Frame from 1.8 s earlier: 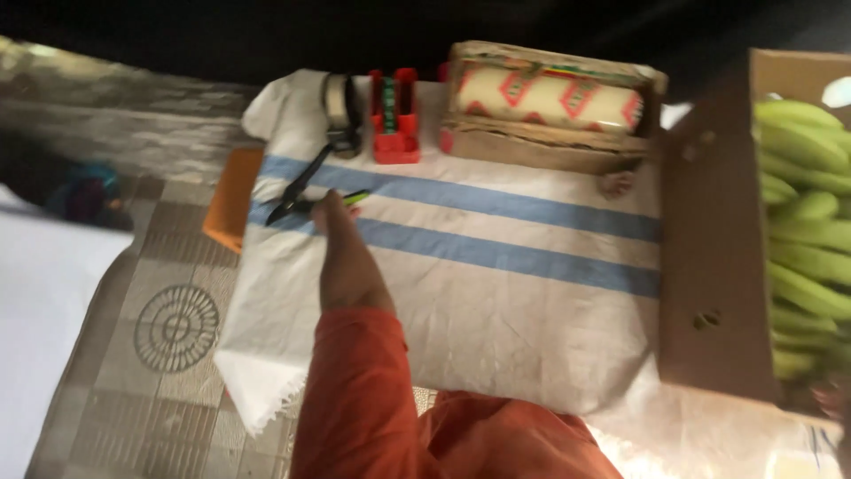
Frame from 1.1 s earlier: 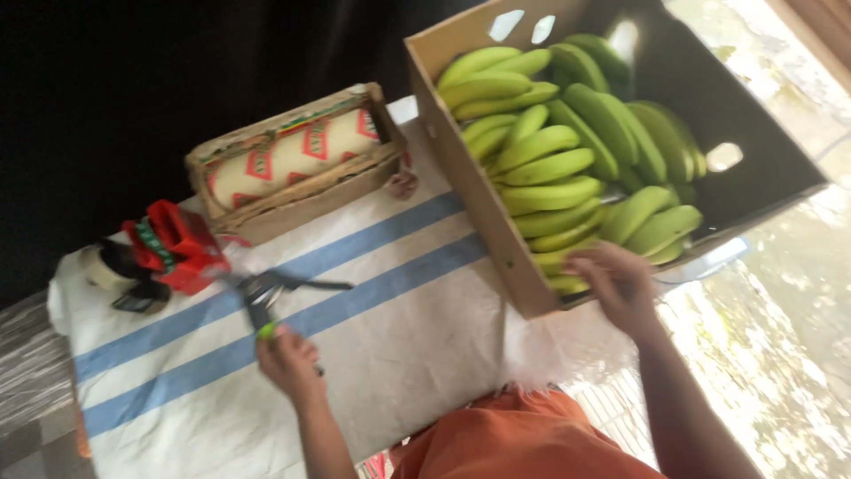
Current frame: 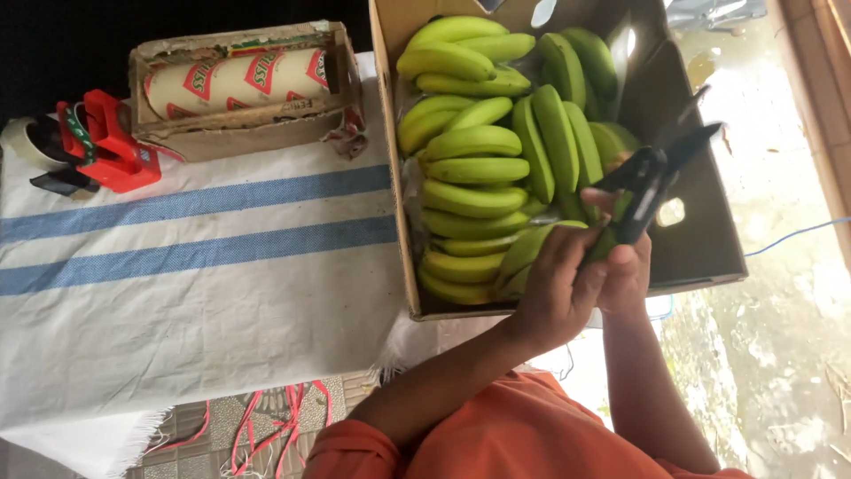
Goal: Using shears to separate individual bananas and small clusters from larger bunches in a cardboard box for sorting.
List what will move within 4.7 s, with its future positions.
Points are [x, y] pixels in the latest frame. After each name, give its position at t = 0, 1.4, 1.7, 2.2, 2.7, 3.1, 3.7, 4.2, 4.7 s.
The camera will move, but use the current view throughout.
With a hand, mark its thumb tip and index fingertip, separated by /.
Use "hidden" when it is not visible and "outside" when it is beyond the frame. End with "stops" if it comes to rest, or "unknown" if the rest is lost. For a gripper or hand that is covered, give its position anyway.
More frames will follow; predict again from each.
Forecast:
black and green pruning shears: [641, 189] [629, 201] [625, 200] [627, 202] [669, 194] [616, 212] [587, 242] [688, 278] [608, 240]
pair of green bananas with dark stem: [562, 67] [578, 59] [576, 56] [624, 6] [541, 77] [511, 126] [467, 175] [488, 179] [481, 172]
pair of green bananas with pale stem: [593, 63] [602, 71] [601, 74] [633, 35] [576, 89] [547, 134] [512, 180] [527, 217] [511, 197]
left hand: [606, 265]/[607, 235] [609, 39]/[533, 41] [617, 44]/[549, 38] [643, 26]/outside [533, 128]/[499, 2] [513, 182]/[471, 64] [479, 169]/[467, 124] [498, 128]/[525, 104] [502, 113]/[518, 98]
right hand: [630, 247]/[588, 189] [604, 229]/[600, 208] [606, 233]/[600, 213] [610, 233]/[605, 215] [702, 243]/[648, 179] [675, 257]/[592, 200] [647, 308]/[565, 221] [761, 355]/[635, 252] [645, 274]/[581, 238]

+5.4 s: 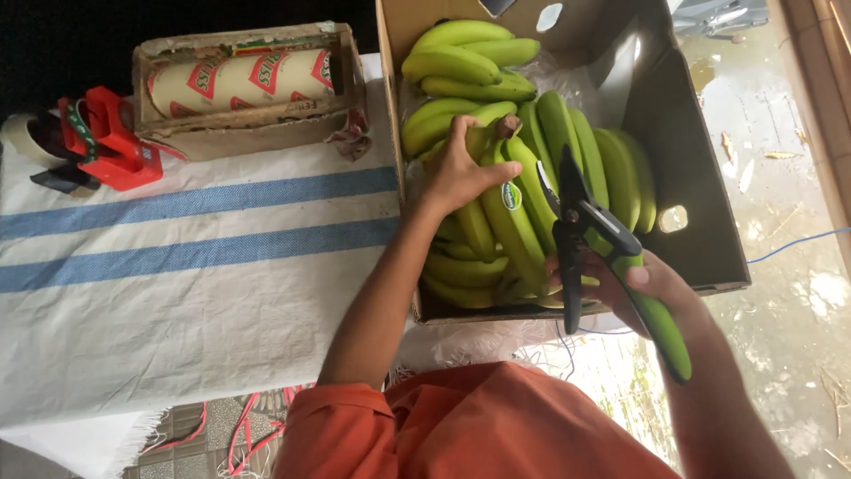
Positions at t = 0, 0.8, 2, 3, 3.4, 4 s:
black and green pruning shears: [592, 239] [608, 264] [600, 274] [598, 255] [605, 255] [546, 200]
pair of green bananas with dark stem: [481, 200] [504, 178] [498, 184] [501, 167] [461, 156] [479, 178]
pair of green bananas with pale stem: [521, 210] [533, 218] [524, 204] [524, 187] [496, 189] [509, 204]
left hand: [519, 169]/[481, 128] [540, 198]/[510, 139] [528, 205]/[516, 149] [530, 191]/[509, 136] [492, 139]/[458, 104] [496, 153]/[474, 112]
right hand: [632, 275]/[564, 235] [646, 317]/[577, 257] [637, 319]/[570, 285] [600, 272]/[579, 273] [641, 301]/[567, 261] [543, 213]/[528, 188]

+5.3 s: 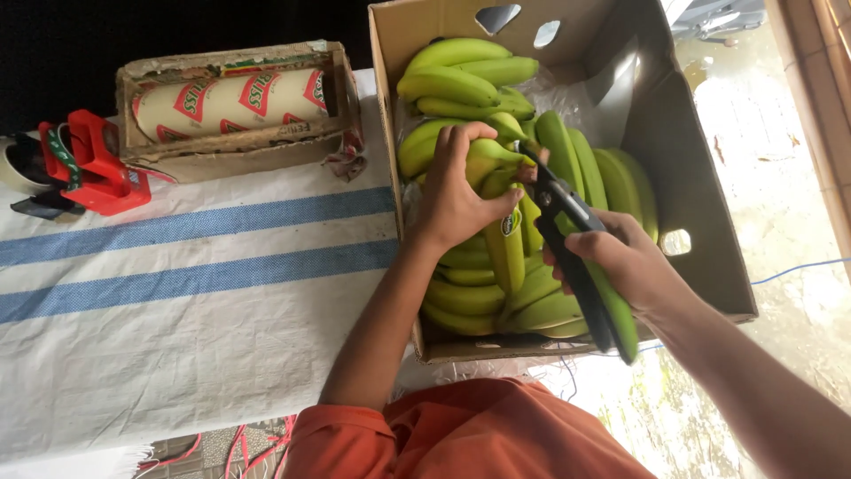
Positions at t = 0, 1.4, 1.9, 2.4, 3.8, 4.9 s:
black and green pruning shears: [569, 233] [562, 283] [536, 276] [545, 286] [585, 252] [592, 260]
pair of green bananas with dark stem: [485, 180] [482, 257] [467, 245] [449, 226] [499, 201] [487, 240]
pair of green bananas with pale stem: [509, 226] [523, 257] [504, 278] [479, 268] [522, 247] [522, 247]
left hand: [517, 190]/[494, 139] [495, 185]/[466, 160] [503, 264]/[461, 196] [502, 243]/[425, 158] [521, 228]/[466, 156] [499, 233]/[481, 176]
right hand: [569, 244]/[546, 240] [554, 297]/[520, 255] [521, 291]/[530, 252] [521, 316]/[520, 251] [560, 307]/[560, 203] [580, 316]/[551, 223]

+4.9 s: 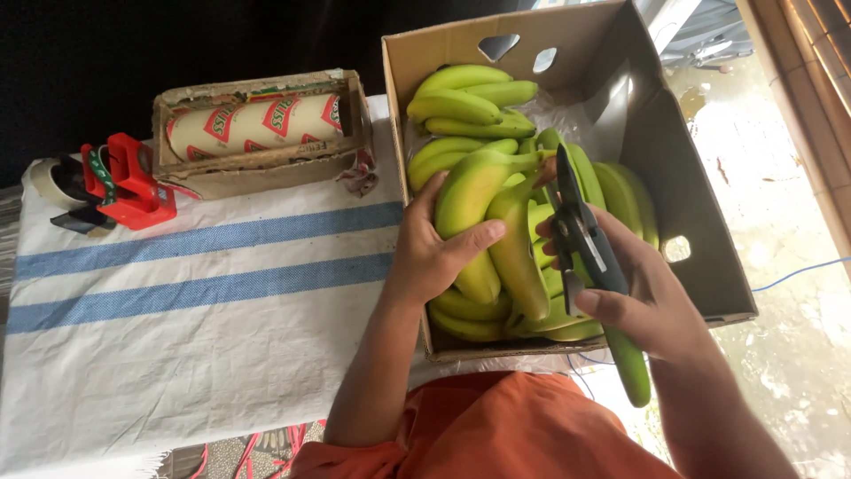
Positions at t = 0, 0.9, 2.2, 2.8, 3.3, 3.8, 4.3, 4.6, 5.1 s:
black and green pruning shears: [588, 246] [579, 215] [613, 200] [650, 198] [698, 199] [658, 207] [624, 221] [618, 219] [574, 224]
pair of green bananas with dark stem: [489, 224] [462, 217] [325, 280] [328, 270] stops
pair of green bananas with pale stem: [540, 246] [540, 246] [540, 246] [527, 255] [548, 224] [538, 192] [531, 251] [520, 239] [507, 177]
left hand: [501, 223]/[484, 175] [460, 209]/[453, 170] [317, 249]/[293, 253] [506, 253]/[548, 257] [548, 241]/[561, 217] [508, 148]/[513, 122] [544, 184]/[569, 193] [537, 209]/[532, 173] [540, 186]/[465, 119]
right hand: [577, 294]/[550, 216] [579, 254]/[553, 193] [639, 186]/[587, 178] [700, 197]/[625, 166] [759, 218]/[686, 154] [718, 194]/[629, 162] [686, 215]/[588, 175] [681, 218]/[567, 187] [575, 247]/[547, 208]

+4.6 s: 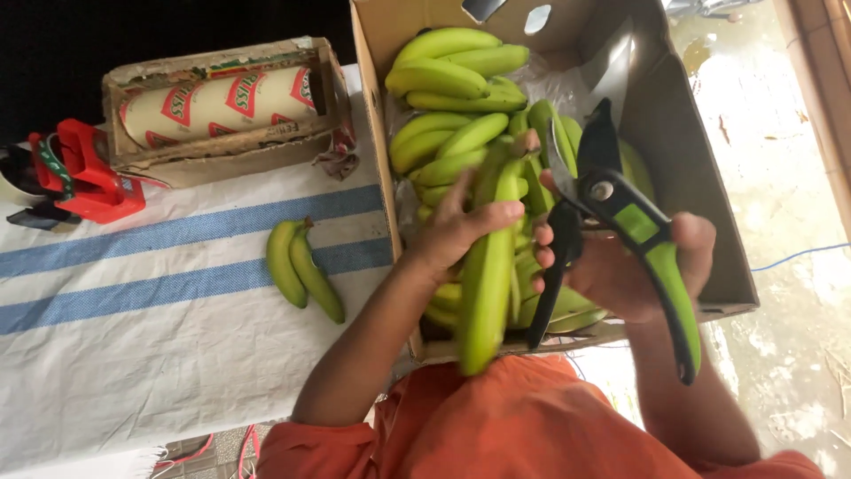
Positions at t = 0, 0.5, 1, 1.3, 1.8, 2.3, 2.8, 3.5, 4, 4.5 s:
black and green pruning shears: [605, 224] [558, 223] [553, 218] [548, 223] [548, 223] [553, 220] [555, 220] [558, 217] [553, 204] [546, 212]
pair of green bananas with pale stem: [492, 253] [481, 175] [484, 183] [476, 169] [477, 174] [480, 176] [485, 177] [485, 183] [478, 174] [471, 174]
left hand: [516, 208]/[513, 161] [522, 175]/[435, 101] [522, 194]/[437, 116] [517, 174]/[422, 110] [517, 181]/[427, 116] [520, 181]/[422, 109] [526, 184]/[430, 115] [519, 198]/[436, 125] [511, 182]/[427, 120] [502, 177]/[418, 117]
right hand: [677, 227]/[549, 185] [557, 251]/[529, 201] [552, 245]/[523, 207] [542, 252]/[525, 198] [538, 252]/[521, 195] [539, 248]/[526, 190] [534, 253]/[522, 192] [543, 241]/[525, 212] [552, 239]/[531, 192] [531, 258]/[520, 227]

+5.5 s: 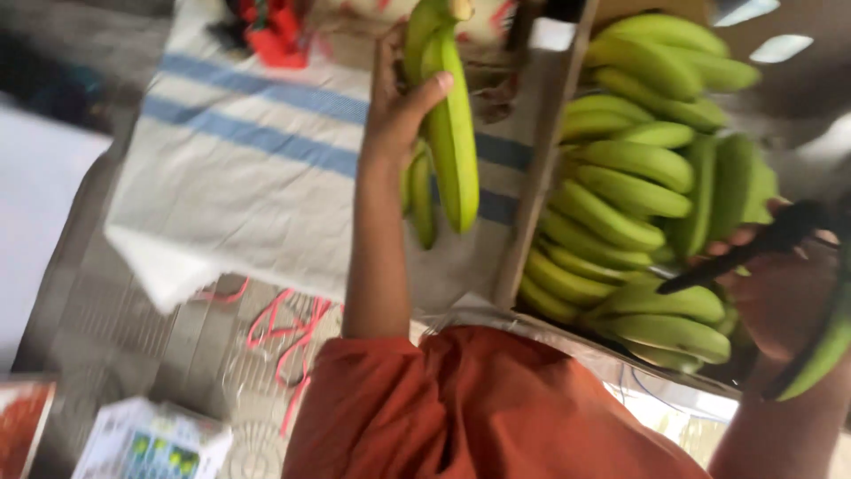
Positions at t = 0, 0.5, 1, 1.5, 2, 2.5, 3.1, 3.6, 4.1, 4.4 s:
black and green pruning shears: [804, 253] [753, 243] [848, 255] outside outside outside outside outside outside outside
pair of green bananas with pale stem: [443, 113] [361, 182] stops
large bunch of green bananas: [665, 323] [665, 323] [665, 323] [665, 323] [665, 323] [675, 334] [728, 315] [742, 233] [773, 230] [767, 234]
left hand: [445, 82]/[417, 40] [376, 161]/[334, 139] [388, 48]/[362, 31] [667, 139]/[670, 88] [810, 294]/outside [638, 371]/[700, 287] [723, 326]/[793, 280] [793, 193]/[795, 159] [748, 195]/[812, 119] [723, 213]/[786, 129]
right hand: [802, 232]/[772, 207] [798, 241]/[775, 200] outside/[815, 212] outside outside outside outside outside outside outside

